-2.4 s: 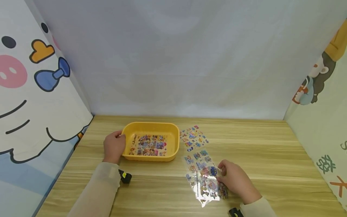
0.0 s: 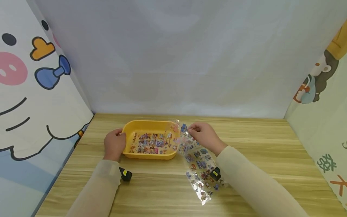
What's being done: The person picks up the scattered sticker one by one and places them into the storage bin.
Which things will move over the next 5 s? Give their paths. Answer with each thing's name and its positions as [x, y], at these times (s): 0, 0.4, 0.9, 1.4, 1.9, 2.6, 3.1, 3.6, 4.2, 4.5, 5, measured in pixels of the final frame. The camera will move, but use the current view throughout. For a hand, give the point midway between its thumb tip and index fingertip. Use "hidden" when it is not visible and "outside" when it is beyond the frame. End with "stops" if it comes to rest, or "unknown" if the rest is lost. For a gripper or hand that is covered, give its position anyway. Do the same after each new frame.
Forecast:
clear sticker sheet with pink and blue cartoons: [179, 137] [168, 135] [162, 134] [152, 139] [147, 143] stops
right hand: [185, 130] [175, 127] [168, 125] [159, 130] [168, 126] [185, 129] [195, 134] [199, 139] [198, 147] stops

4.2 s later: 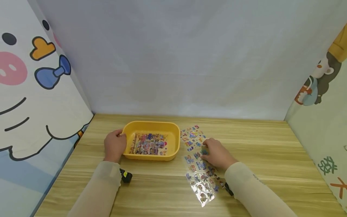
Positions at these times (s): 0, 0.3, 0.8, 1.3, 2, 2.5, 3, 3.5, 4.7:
clear sticker sheet with blue cartoons: [200, 162] [200, 162] [200, 162] [200, 162] [200, 161] [201, 157] [203, 145] [201, 137] [190, 128]
right hand: [198, 148] [199, 148] [199, 150] [200, 151] [200, 152] [203, 144] [207, 133] [209, 129] [195, 120]

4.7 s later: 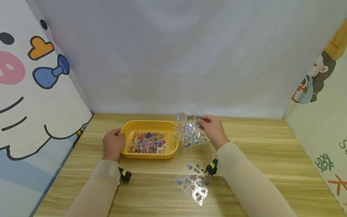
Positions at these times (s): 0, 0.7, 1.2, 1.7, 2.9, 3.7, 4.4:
clear sticker sheet with blue cartoons: [188, 127] [178, 131] [164, 133] [157, 135] [153, 140] [150, 143] [150, 143]
right hand: [194, 119] [182, 123] [171, 123] [164, 123] [158, 129] [168, 128] [185, 140]

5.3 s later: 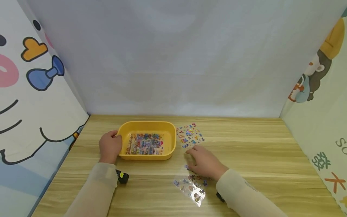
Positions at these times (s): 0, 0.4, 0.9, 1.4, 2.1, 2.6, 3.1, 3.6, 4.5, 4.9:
clear sticker sheet with brown-haired figures: [193, 183] [193, 183] [193, 183] [192, 183] [192, 182] [189, 177] [188, 170] [190, 169] [180, 153] [170, 146]
right hand: [184, 157] [185, 160] [184, 162] [185, 162] [185, 163] [187, 161] [190, 156] [192, 152] [184, 140] [175, 134]

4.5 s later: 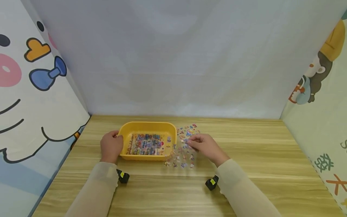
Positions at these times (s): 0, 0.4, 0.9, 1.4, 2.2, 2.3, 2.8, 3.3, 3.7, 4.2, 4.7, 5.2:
clear sticker sheet with brown-haired figures: [180, 154] [171, 146] [158, 141] [150, 140] [147, 144] stops
right hand: [185, 141] [176, 134] [164, 128] [157, 128] [162, 129] [164, 128] [178, 126] [192, 133] [197, 138] [198, 139] [198, 140] [196, 144]

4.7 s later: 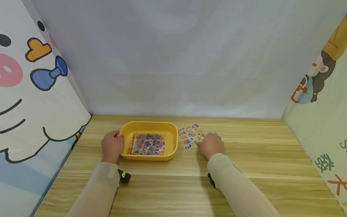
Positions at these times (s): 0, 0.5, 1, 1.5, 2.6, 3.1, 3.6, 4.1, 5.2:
clear sticker sheet with small multicolored designs: [192, 136] [192, 137] [193, 135] [194, 133] [190, 122] [177, 124] [164, 127] [157, 133] [149, 144]
right hand: [199, 140] [197, 144] [200, 142] [201, 136] [195, 129] [183, 130] [173, 131] [166, 132] [175, 135]

